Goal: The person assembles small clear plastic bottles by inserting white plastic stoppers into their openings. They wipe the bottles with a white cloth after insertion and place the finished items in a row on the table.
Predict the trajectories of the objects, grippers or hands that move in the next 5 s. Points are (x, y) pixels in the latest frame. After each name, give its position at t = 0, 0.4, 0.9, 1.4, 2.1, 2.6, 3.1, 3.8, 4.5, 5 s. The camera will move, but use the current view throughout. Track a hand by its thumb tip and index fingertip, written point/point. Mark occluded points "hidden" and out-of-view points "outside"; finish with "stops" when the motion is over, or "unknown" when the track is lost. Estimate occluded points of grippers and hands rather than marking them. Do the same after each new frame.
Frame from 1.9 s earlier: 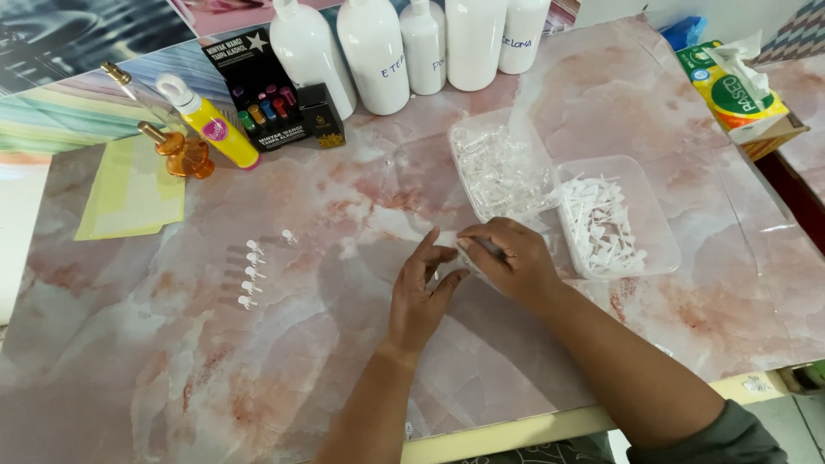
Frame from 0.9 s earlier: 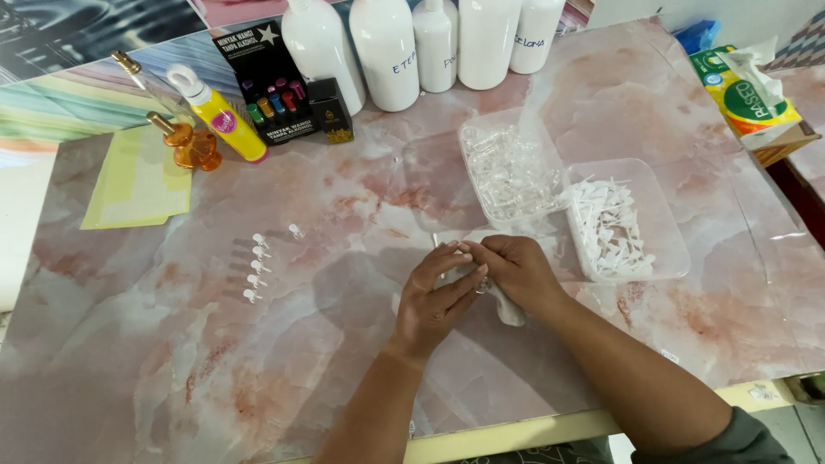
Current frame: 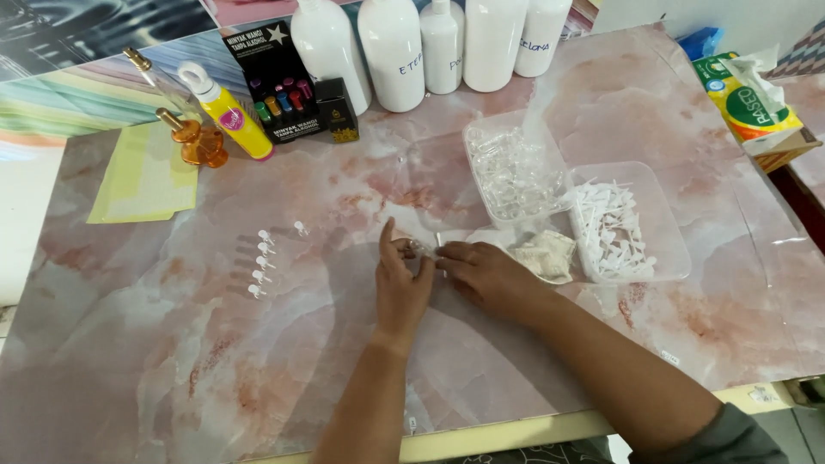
small clear bottle: (418, 250) (443, 262) (444, 256) hidden hidden hidden hidden (457, 254) (448, 261) (441, 262)
white plastic stopper: hidden hidden hidden hidden hidden (632, 214) (518, 228) (465, 246) (453, 255) (452, 255)
left hand: (423, 261)/(389, 221) (445, 274)/(408, 220) (447, 276)/(411, 218) (438, 274)/(421, 214) (658, 206)/(624, 205) (664, 215)/(627, 197) (527, 234)/(508, 201) (461, 262)/(459, 243) (454, 272)/(455, 247) (454, 269)/(444, 252)
right hand: (450, 277)/(439, 266) (465, 278)/(458, 252) (453, 268)/(439, 241) (457, 268)/(446, 235) (618, 247)/(620, 234) (640, 233)/(634, 231) (515, 237)/(521, 211) (470, 245)/(463, 232) (459, 257)/(453, 247) (464, 256)/(464, 250)

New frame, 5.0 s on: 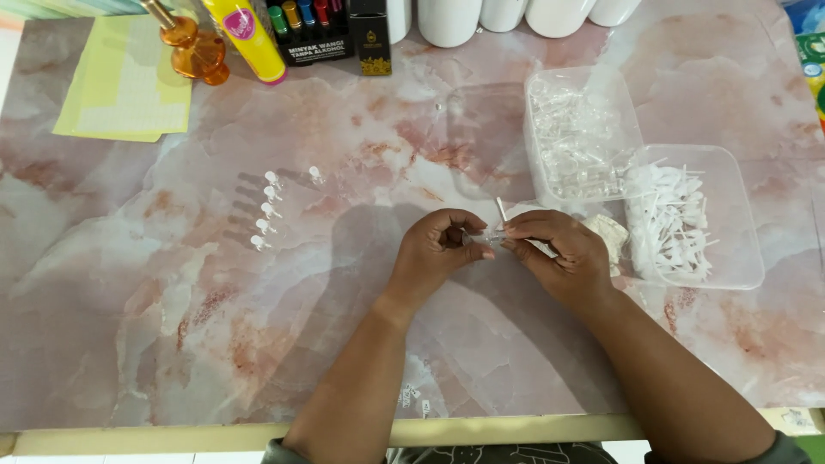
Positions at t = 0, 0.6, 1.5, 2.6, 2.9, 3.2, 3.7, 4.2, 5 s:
small clear bottle: (480, 238) (482, 238) (481, 237) (424, 201) (322, 189) (325, 205) (319, 196) stops
white plastic stopper: (498, 235) (500, 238) (504, 237) (424, 191) (319, 180) (323, 197) (316, 191) stops
left hand: (494, 250)/(482, 227) (499, 253)/(485, 229) (499, 252)/(484, 228) (431, 234)/(401, 196) (361, 233)/(310, 192) (349, 242)/(282, 204) (357, 238)/(287, 203) (357, 238)/(289, 203) (509, 227)/(532, 184)
right hand: (510, 237)/(514, 231) (504, 245)/(508, 233) (516, 241)/(509, 223) (422, 204)/(427, 190) (320, 188)/(324, 175) (321, 204)/(323, 184) (328, 206)/(329, 174) (331, 205)/(329, 171) (520, 205)/(510, 186)

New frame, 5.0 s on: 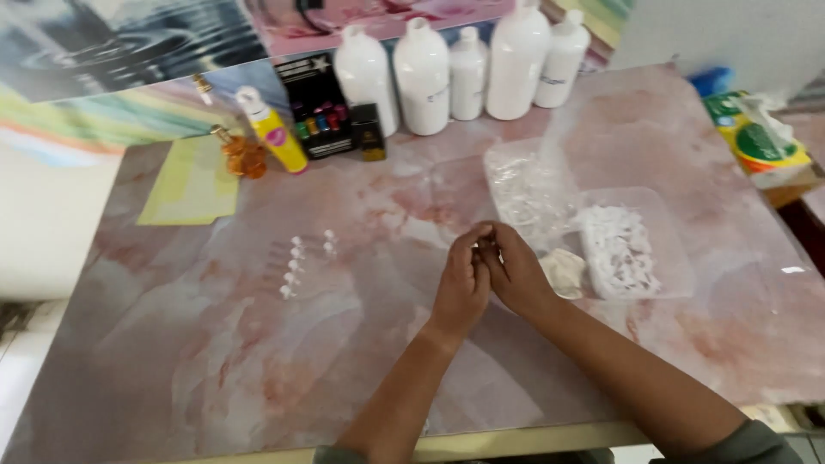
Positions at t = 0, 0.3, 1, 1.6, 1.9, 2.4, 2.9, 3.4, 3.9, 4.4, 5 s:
small clear bottle: hidden hidden hidden hidden hidden (462, 255) (469, 264) (461, 270) (457, 266) (445, 266) (433, 257)
left hand: (475, 260)/(485, 225) (499, 286)/(503, 242) (531, 255)/(526, 220) (553, 179)/(520, 176) (554, 190)/(515, 169) (451, 260)/(441, 235) (456, 266)/(460, 249) (468, 275)/(467, 256) (461, 269)/(464, 254) (463, 275)/(446, 250) (442, 259)/(436, 246)
right hand: (481, 242)/(472, 230) (492, 265)/(492, 244) (523, 235)/(523, 215) (528, 211)/(518, 198) (529, 202)/(515, 187) (463, 262)/(467, 245) (469, 273)/(471, 257) (486, 275)/(485, 263) (497, 281)/(501, 269) (483, 273)/(488, 267) (489, 270)/(492, 265)

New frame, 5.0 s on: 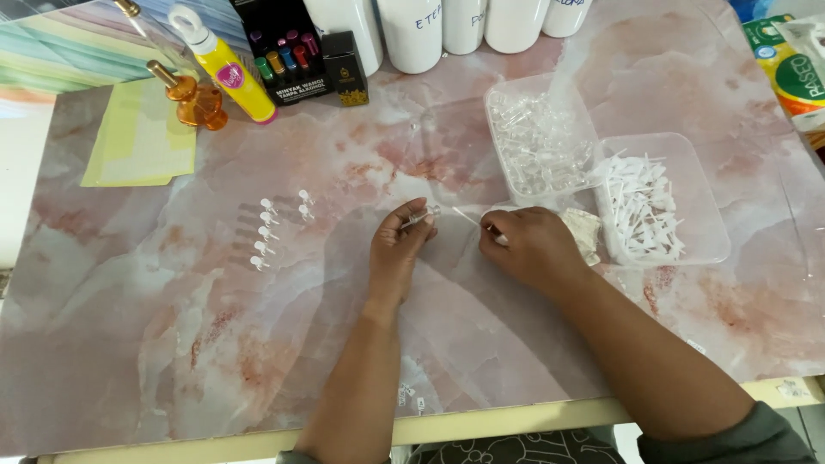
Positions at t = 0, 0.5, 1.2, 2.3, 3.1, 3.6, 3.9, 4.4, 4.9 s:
small clear bottle: (420, 217) (423, 221) (440, 229) (463, 238) (459, 226) (453, 227) (458, 237) stops
left hand: (430, 218)/(424, 203) (434, 220)/(422, 208) (461, 241)/(452, 215) (466, 251)/(461, 227) (462, 239)/(452, 214) (461, 238)/(450, 219) (467, 244)/(459, 223) (468, 250)/(463, 227) (469, 246)/(462, 220)
right hand: (485, 230)/(489, 224) (484, 222)/(484, 218) (487, 215)/(493, 206) (486, 226)/(482, 218) (493, 205)/(491, 208) (486, 209)/(486, 213) (494, 210)/(489, 216) (492, 221)/(491, 217) (490, 217)/(488, 220)

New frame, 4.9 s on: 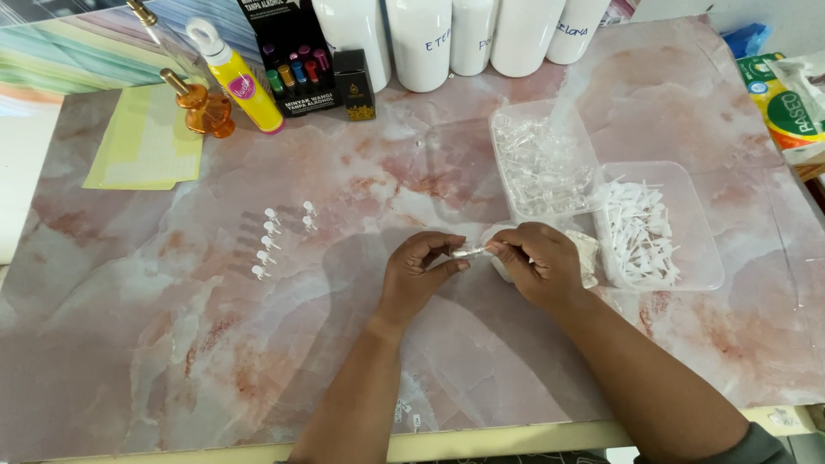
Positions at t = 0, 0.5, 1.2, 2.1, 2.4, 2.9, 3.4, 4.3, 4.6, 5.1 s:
left hand: (471, 264)/(464, 238) (473, 266)/(465, 241) (442, 248)/(451, 236) (447, 252)/(447, 231) (455, 260)/(450, 236) (460, 259)/(457, 238) (464, 258)/(467, 240) (464, 259)/(461, 235) stops

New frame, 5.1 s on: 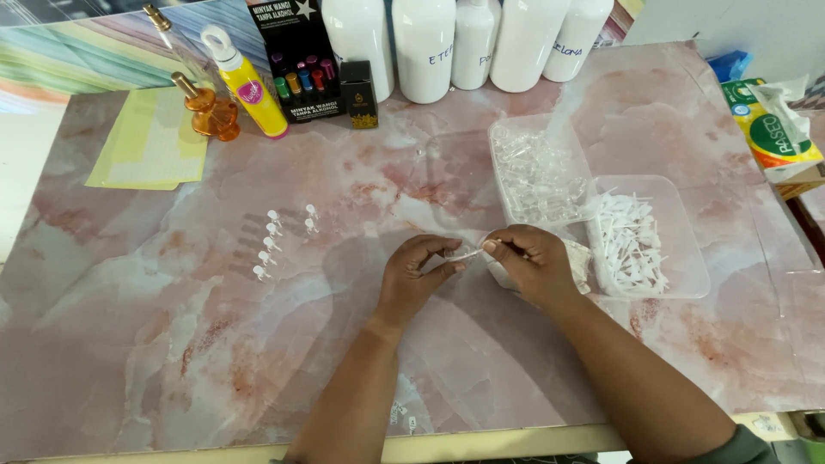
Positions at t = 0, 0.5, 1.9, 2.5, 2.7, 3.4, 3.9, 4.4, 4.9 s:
right hand: (487, 240)/(483, 246) (485, 244)/(484, 243) (485, 239)/(479, 245) (486, 240)/(479, 248) (491, 239)/(490, 236) (483, 247)/(482, 242) (484, 236)/(480, 245) (498, 221)/(485, 235) (498, 220)/(485, 239)

